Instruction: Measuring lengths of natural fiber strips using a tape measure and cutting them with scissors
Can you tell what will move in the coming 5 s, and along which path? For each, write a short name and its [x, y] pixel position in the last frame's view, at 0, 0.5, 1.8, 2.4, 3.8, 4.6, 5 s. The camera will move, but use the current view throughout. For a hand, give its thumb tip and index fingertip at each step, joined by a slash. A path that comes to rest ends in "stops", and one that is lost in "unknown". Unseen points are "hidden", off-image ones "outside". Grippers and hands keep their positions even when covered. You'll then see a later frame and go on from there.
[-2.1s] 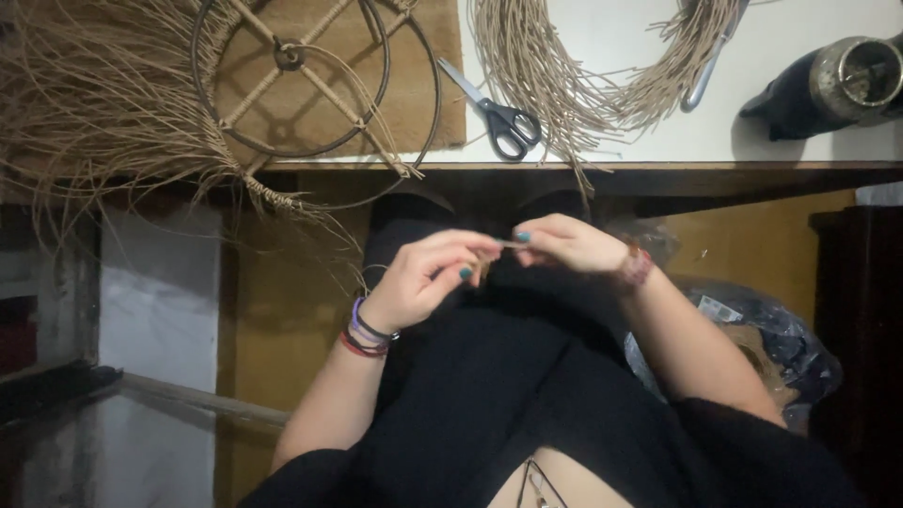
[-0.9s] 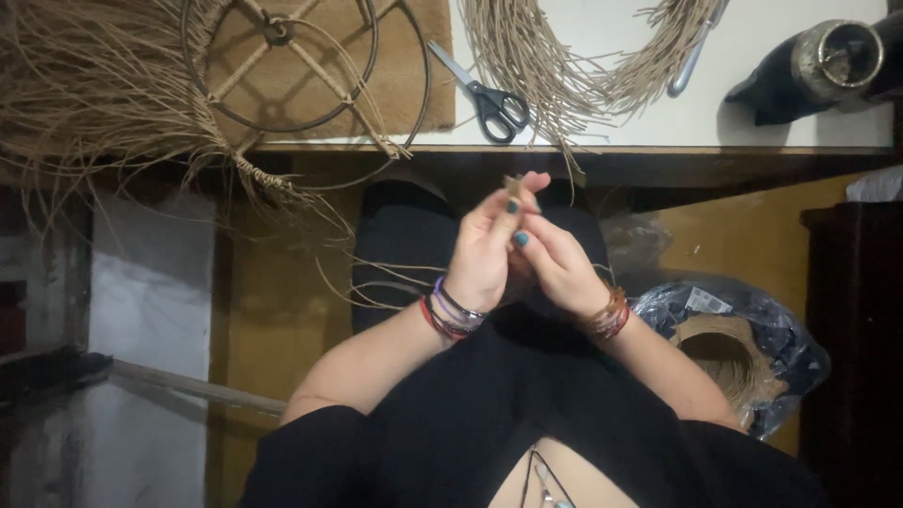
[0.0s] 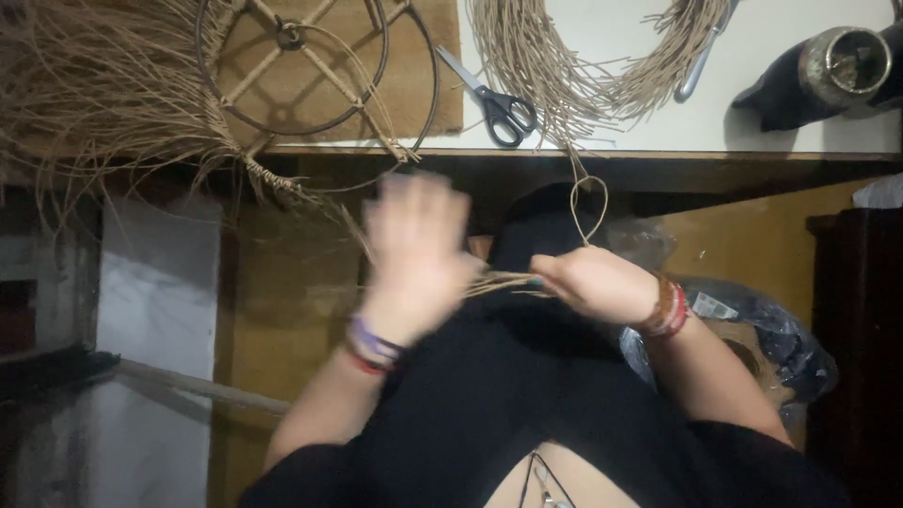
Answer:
black-handled scissors: [488, 99] [488, 99] [484, 92] [526, 247] [482, 90] stops
thick bunch of tan fiber strips: [501, 281] [507, 237] [456, 217] [487, 224] [447, 233] [557, 198] [543, 81]
long tan fiber cord: [590, 212] hidden [558, 234] [584, 231] hidden hidden hidden
left hand: [474, 258]/[460, 200] [407, 238]/[407, 240] [451, 227]/[458, 238] [480, 230]/[487, 228] [450, 211]/[478, 197] [466, 269]/[469, 284] [494, 144]/[516, 166]
right hand: [543, 279]/[539, 280] [618, 248]/[605, 238] [511, 122]/[515, 107] [519, 284]/[510, 271] [499, 200]/[490, 225] [681, 178]/[659, 187] [556, 252]/[551, 278]

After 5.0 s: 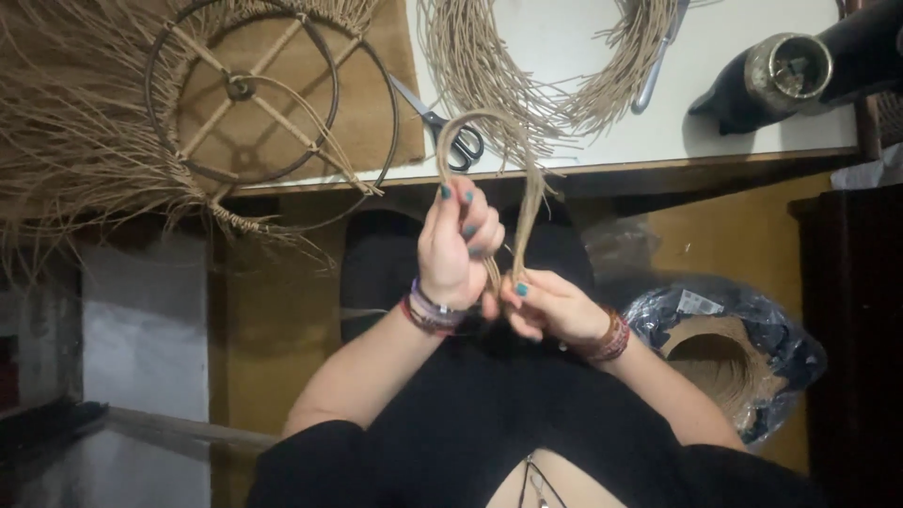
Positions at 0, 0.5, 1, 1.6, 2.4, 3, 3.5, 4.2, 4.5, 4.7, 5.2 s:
yellow tape measure: hidden hidden hidden hidden hidden hidden [569, 313] [514, 316] [495, 312] [479, 306] [436, 290]
thick bunch of tan fiber strips: [487, 119] outside outside hidden hidden hidden hidden hidden hidden hidden hidden
thin bunch of tan fiber strips: hidden hidden hidden hidden [584, 251] [584, 251] [586, 262] [535, 278] [483, 300] [470, 297] [434, 279]
left hand: [444, 183]/[467, 203] [544, 298]/[534, 241] [512, 154]/[527, 175] outside [531, 209]/[532, 191] [542, 229]/[548, 230] [548, 316]/[542, 316] [468, 318]/[472, 309] [478, 305]/[484, 289] [464, 305]/[468, 286] [394, 269]/[401, 266]
right hand: [516, 283]/[514, 308] [587, 172]/[582, 189] [612, 65]/[609, 93] [587, 75]/[606, 49] [600, 274]/[583, 254] [600, 270]/[581, 255] [603, 276]/[587, 259] [548, 292]/[548, 287] [501, 325]/[502, 323] [481, 313]/[487, 310] [463, 287]/[461, 275]

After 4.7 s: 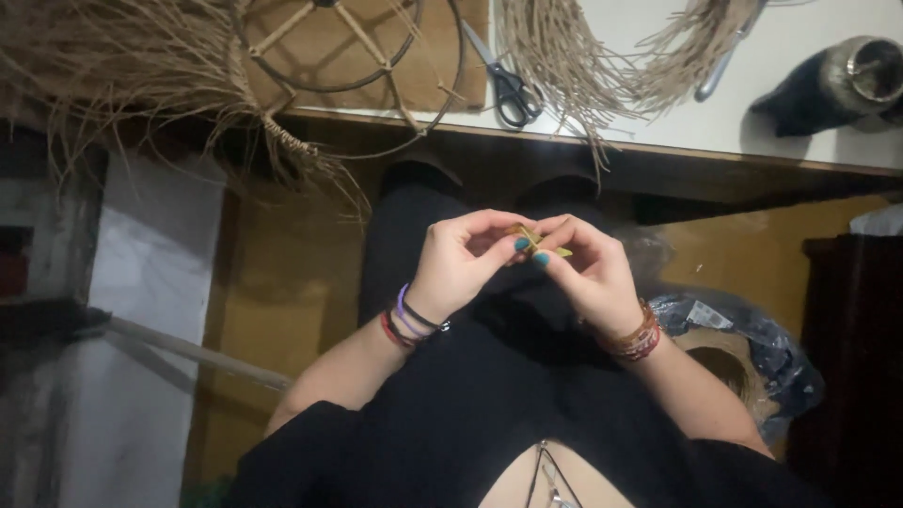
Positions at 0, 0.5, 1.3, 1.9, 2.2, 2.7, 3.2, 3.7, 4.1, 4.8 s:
yellow tape measure: [536, 246] [497, 232] [483, 261] [477, 270] [494, 288] [508, 281] [518, 286] [588, 309] [582, 305] [590, 311]
thin bunch of tan fiber strips: [529, 236] [492, 216] [465, 251] [474, 256] [467, 290] [538, 271] [525, 286] [616, 293] [621, 292] [625, 298]
left hand: [523, 241]/[531, 222] [458, 198]/[466, 195] [453, 249]/[455, 245] [361, 246]/[362, 254] [457, 246]/[466, 227] [480, 266]/[478, 270] [427, 267]/[433, 276] [593, 294]/[601, 293] [591, 287]/[585, 294] [600, 292]/[591, 301]
right hand: [537, 253]/[540, 253] [516, 232]/[515, 220] [476, 255]/[474, 253] [592, 276]/[587, 272] [552, 287]/[549, 284] [608, 284]/[603, 279] [626, 294]/[622, 292] [644, 300]/[641, 294] [657, 305]/[650, 298] [652, 304]/[657, 304]

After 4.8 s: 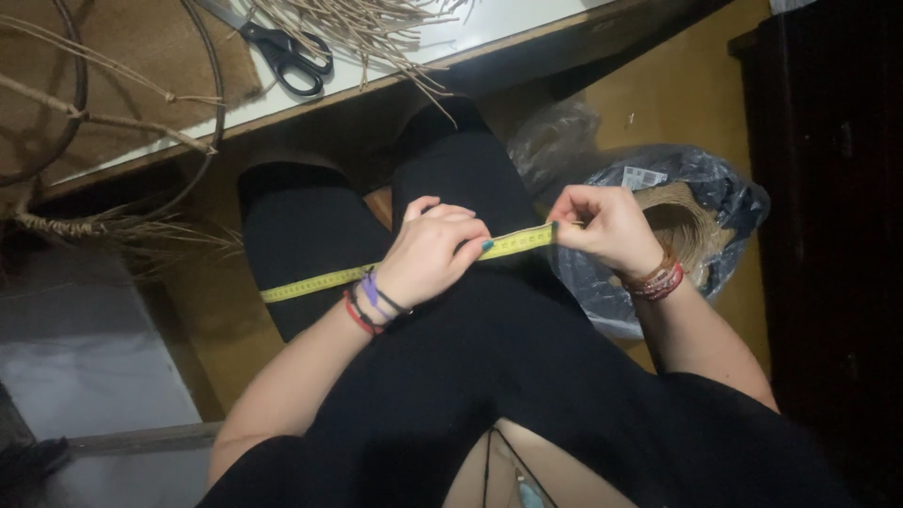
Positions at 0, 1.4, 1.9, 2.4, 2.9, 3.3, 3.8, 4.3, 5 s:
black-handled scissors: [268, 42] [265, 42] [298, 59] [341, 88] [385, 240] [376, 245] [351, 140] [269, 44] [269, 44]
yellow tape measure: [501, 246] [390, 249] stops
thin bunch of tan fiber strips: [515, 233] [305, 200] [261, 206] [275, 206] [328, 223] [340, 245] [287, 235] [265, 229] [357, 193]
long tan fiber cord: hidden [377, 193] [335, 192] [353, 195] [420, 215] [409, 216] [345, 211] [324, 212] [484, 220]
left hand: [485, 240]/[483, 249] [301, 206]/[319, 232] [256, 214]/[279, 233] [274, 214]/[290, 229] [333, 229]/[344, 244] [344, 243]/[355, 264] [291, 234]/[315, 254] [269, 234]/[294, 253] [347, 199]/[357, 182]
right hand: [546, 226]/[551, 223] [324, 69]/[301, 48] [344, 103]/[321, 44] [394, 110]/[358, 61] [401, 304]/[388, 261] [379, 296]/[379, 261] [339, 197]/[344, 141] [291, 114]/[282, 119] [376, 198]/[366, 206]

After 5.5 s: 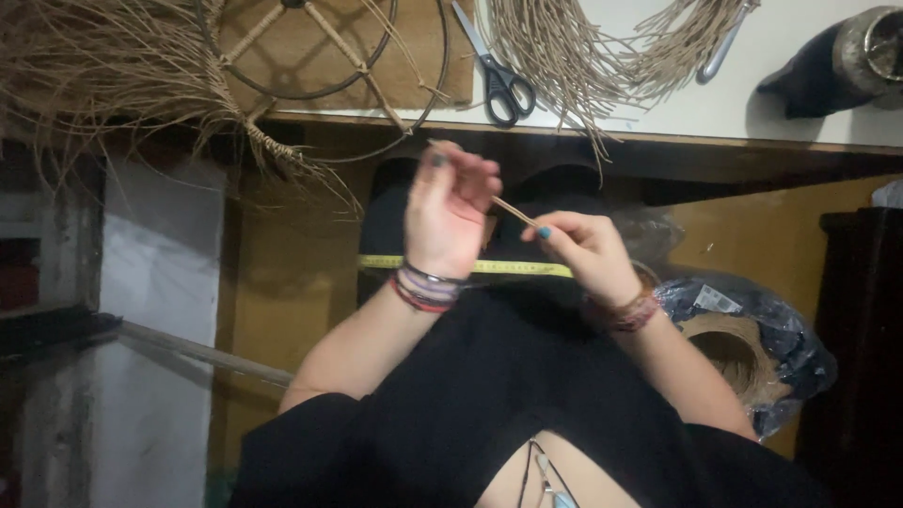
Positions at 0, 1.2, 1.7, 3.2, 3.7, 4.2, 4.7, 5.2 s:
black-handled scissors: [494, 73] [494, 73] [494, 73] [490, 64] [573, 221] [546, 247] [556, 185] [498, 75]
thin bunch of tan fiber strips: [511, 210] [496, 248] [322, 200] [480, 202] [464, 192] [517, 239] [468, 220] [440, 218]
long tan fiber cord: [642, 271] hidden hidden [544, 197] [530, 190] [595, 228] [532, 200] [555, 217]
left hand: [445, 157]/[454, 148] [382, 237]/[374, 260] [529, 266]/[524, 263] [466, 209]/[474, 229] [455, 200]/[462, 210] [514, 244]/[514, 245] [479, 223]/[492, 240] [453, 210]/[466, 229]
right hand: [538, 225]/[525, 234] [626, 259]/[623, 253] [539, 262]/[544, 265] [500, 103]/[510, 75] [561, 268]/[556, 227] [532, 296]/[532, 260] [532, 230]/[539, 199] [575, 97]/[567, 93]

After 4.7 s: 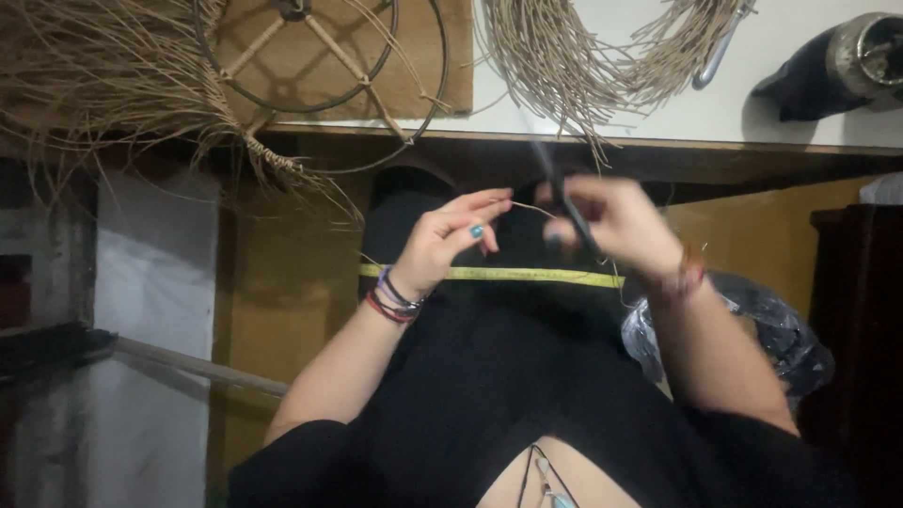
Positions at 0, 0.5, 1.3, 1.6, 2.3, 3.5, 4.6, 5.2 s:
black-handled scissors: [560, 193] [496, 85] stops
thin bunch of tan fiber strips: [473, 230] [445, 228] [569, 285] [618, 294] [496, 238] [652, 296] [549, 234] [554, 212]
long tan fiber cord: [536, 209] [560, 225] [629, 201] [666, 208] [597, 233] [696, 269] [565, 228] [559, 270]
left hand: [484, 233]/[497, 249] [458, 220]/[471, 238] [563, 284]/[564, 306] [623, 297]/[613, 292] [490, 211]/[493, 231] [689, 256]/[683, 275] [556, 207]/[579, 203] [556, 208]/[574, 214]
right hand: [537, 238]/[542, 208] [574, 105]/[567, 101] [619, 207]/[605, 212] [637, 285]/[628, 303] [713, 256]/[706, 254] [750, 317]/[715, 303] [567, 236]/[551, 230] [557, 228]/[542, 224]

